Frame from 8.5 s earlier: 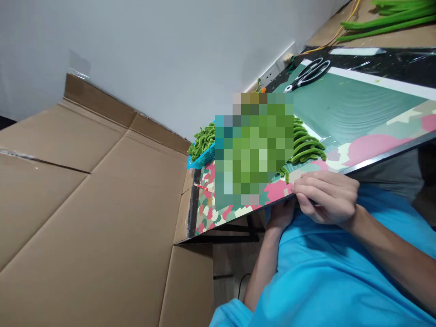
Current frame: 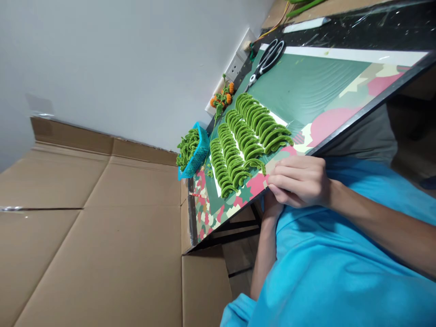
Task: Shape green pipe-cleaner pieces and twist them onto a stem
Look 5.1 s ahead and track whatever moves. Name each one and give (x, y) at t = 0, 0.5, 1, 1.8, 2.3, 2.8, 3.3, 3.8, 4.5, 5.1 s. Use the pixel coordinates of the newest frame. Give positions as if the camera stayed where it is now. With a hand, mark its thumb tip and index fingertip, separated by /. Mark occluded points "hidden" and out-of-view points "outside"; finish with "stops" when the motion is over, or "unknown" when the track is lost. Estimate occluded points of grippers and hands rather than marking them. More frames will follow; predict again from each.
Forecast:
right hand: (270, 184)/(272, 188) (271, 185)/(267, 188) (270, 186)/(262, 190) (272, 186)/(262, 190) (273, 187)/(263, 191) (277, 188)/(270, 194) (274, 188)/(268, 192) (274, 188)/(268, 192) (274, 188)/(271, 190) (272, 187)/(270, 189)

